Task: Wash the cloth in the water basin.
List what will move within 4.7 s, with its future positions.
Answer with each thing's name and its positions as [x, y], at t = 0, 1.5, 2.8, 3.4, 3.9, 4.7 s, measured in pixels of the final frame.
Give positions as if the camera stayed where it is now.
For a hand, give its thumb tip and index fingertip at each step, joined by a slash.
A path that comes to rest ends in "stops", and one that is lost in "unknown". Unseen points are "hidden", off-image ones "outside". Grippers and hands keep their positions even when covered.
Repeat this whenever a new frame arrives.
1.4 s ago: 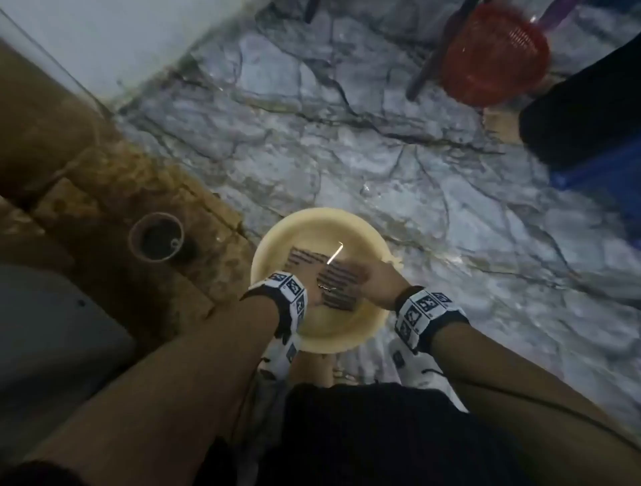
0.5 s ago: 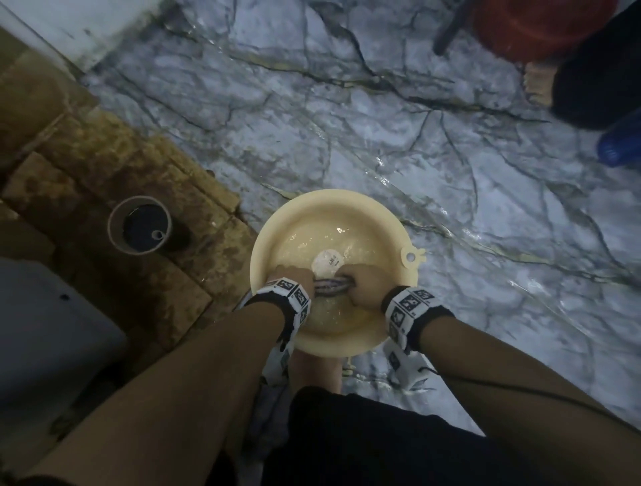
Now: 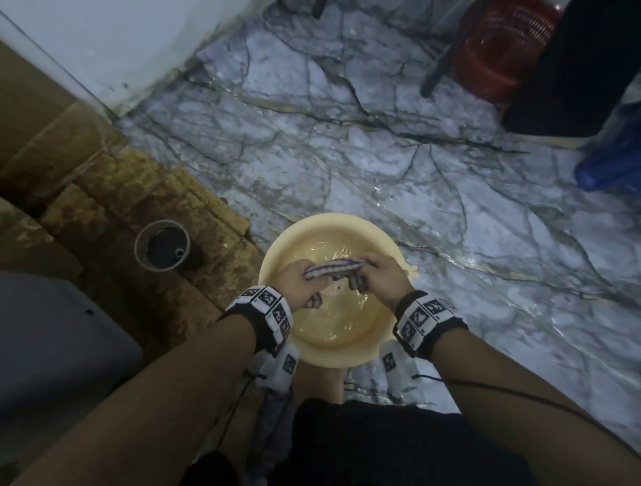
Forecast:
striped checkered cloth: [334, 272] [340, 294] [330, 276] [339, 282] [343, 285] [343, 241]
left hand: [329, 275]/[320, 281] [330, 260]/[343, 286] [328, 256]/[335, 282] [328, 252]/[338, 287] [336, 255]/[335, 280] [336, 242]/[330, 223]
right hand: [362, 271]/[346, 270] [340, 254]/[325, 260] [336, 264]/[335, 242] [342, 251]/[322, 259] [347, 257]/[340, 282] [340, 214]/[339, 220]

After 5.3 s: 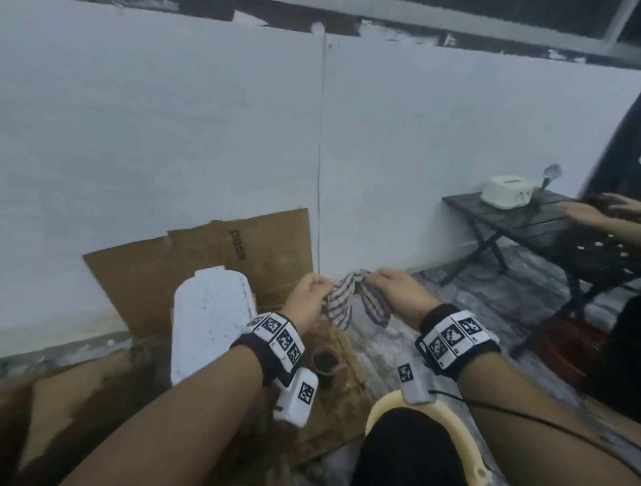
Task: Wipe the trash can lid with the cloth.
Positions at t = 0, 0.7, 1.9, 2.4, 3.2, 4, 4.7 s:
striped checkered cloth: [353, 296] [213, 355] [213, 303] [203, 281] [185, 311] [220, 362] [257, 339]
gray trash can with white lid: [215, 326] [215, 326] [231, 345] [231, 346] [226, 344] stops
left hand: [332, 283]/[332, 288] [204, 322]/[204, 319] [204, 371]/[177, 341] [202, 372]/[176, 340] [203, 372]/[186, 338] [198, 365]/[189, 338] [230, 339]/[200, 313]
right hand: [366, 278]/[368, 289] [216, 337]/[225, 339] [214, 315]/[219, 288] [203, 292]/[208, 269] [178, 329]/[175, 306] [221, 379]/[194, 367] [251, 322]/[248, 316]

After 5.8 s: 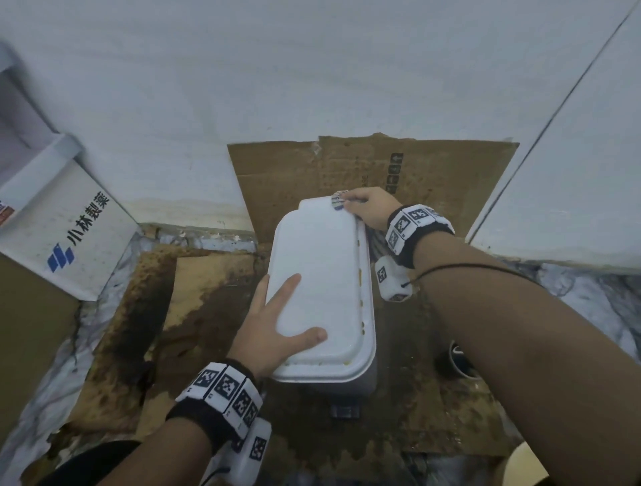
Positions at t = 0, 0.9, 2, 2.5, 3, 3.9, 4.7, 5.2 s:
striped checkered cloth: [359, 215] [378, 245] [405, 375] [412, 386] [367, 382] [366, 386] [341, 382] [307, 370]
gray trash can with white lid: [322, 301] [328, 309] [340, 322] [367, 327] [368, 322] [364, 335] stops
left hand: [322, 329]/[296, 274] [328, 327]/[301, 275] [347, 329]/[316, 278] [384, 331]/[349, 279] [371, 330]/[350, 279] [320, 351]/[319, 310] [301, 329]/[293, 323] [298, 362]/[298, 327]
right hand: [346, 199]/[342, 198] [372, 235]/[366, 231] [404, 368]/[385, 355] [404, 392]/[396, 371] [356, 394]/[348, 376] [378, 405]/[365, 370] [352, 356]/[351, 330] [343, 354]/[333, 324]

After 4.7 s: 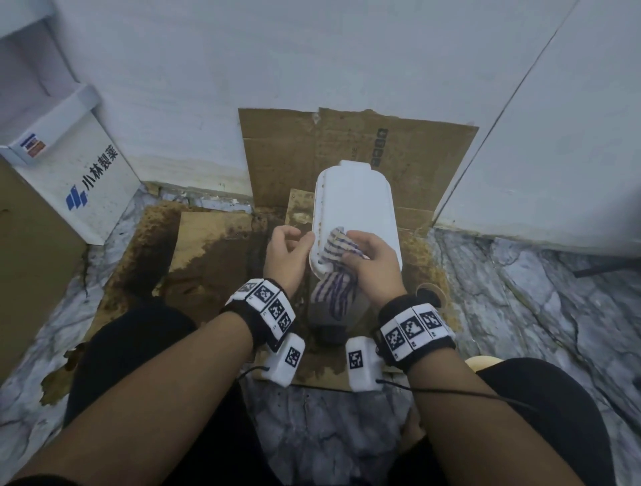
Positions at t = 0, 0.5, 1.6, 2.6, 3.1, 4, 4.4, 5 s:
striped checkered cloth: [337, 273] [310, 270] [352, 258] [386, 204] [381, 186] [366, 186] [364, 227] [368, 269]
gray trash can with white lid: [353, 240] [354, 240] [381, 239] [405, 239] [402, 233] [397, 233] [398, 234] [388, 239]
left hand: [310, 232]/[302, 232] [303, 265]/[305, 238] [358, 249]/[356, 223] [397, 196]/[392, 178] [391, 173]/[393, 160] [376, 181]/[369, 168] [376, 222]/[367, 203] [379, 276]/[367, 250]
right hand: [346, 254]/[346, 236] [340, 251]/[333, 231] [405, 249]/[403, 230] [433, 244]/[429, 230] [429, 243]/[426, 229] [417, 239]/[416, 224] [409, 237]/[413, 222] [404, 238]/[409, 224]

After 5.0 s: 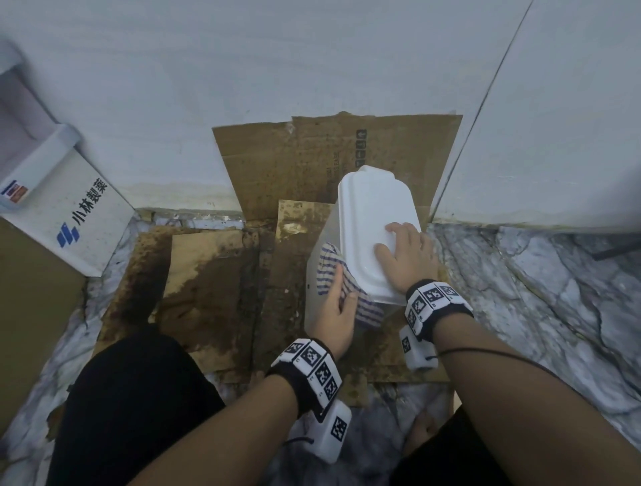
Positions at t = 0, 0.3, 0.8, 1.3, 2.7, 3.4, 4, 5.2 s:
striped checkered cloth: [343, 285] [349, 295] [317, 302] [314, 307] [326, 314] [272, 232] [311, 239] [329, 209]
gray trash can with white lid: [366, 248] [368, 250] [352, 251] [333, 251] [333, 251] [333, 255] [334, 254] [335, 248]
left hand: [353, 291]/[341, 263] [363, 307]/[344, 277] [309, 284]/[304, 269] [309, 301]/[287, 291] [322, 302]/[304, 301] [274, 235]/[264, 207] [321, 251]/[309, 205] [332, 222]/[343, 201]
right hand: [380, 246]/[387, 229] [381, 245]/[387, 229] [363, 254]/[367, 229] [341, 260]/[345, 233] [347, 269]/[345, 235] [347, 270]/[349, 234] [353, 269]/[357, 231] [356, 266]/[363, 232]

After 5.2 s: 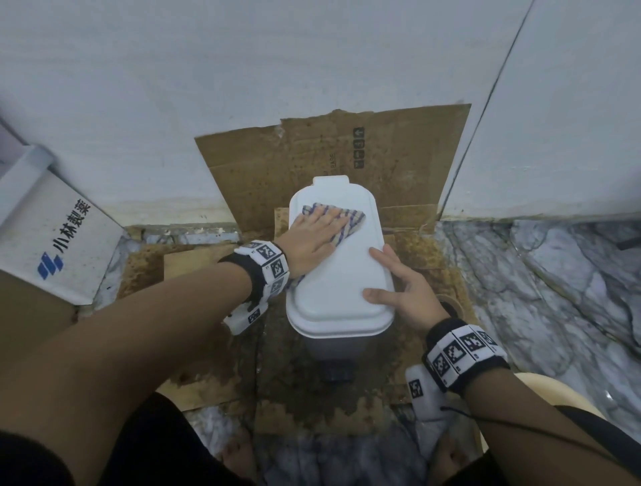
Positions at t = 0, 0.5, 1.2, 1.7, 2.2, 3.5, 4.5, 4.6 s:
striped checkered cloth: [329, 226] [345, 283] [298, 307] [269, 319] [320, 304] [413, 281] [338, 317] [334, 317]
gray trash can with white lid: [338, 273] [338, 275] [336, 276] [333, 280] [369, 276] [390, 267] stops
left hand: [332, 241]/[343, 216] [345, 308]/[358, 274] [270, 328]/[297, 298] [255, 310]/[262, 289] [301, 303]/[313, 275] [420, 276]/[408, 248] [336, 310]/[325, 296] [330, 311]/[319, 298]
right hand: [363, 293]/[368, 251] [371, 300]/[374, 250] [375, 289]/[372, 251] [287, 288]/[297, 252] [371, 274]/[377, 247] [442, 264]/[446, 230] stops

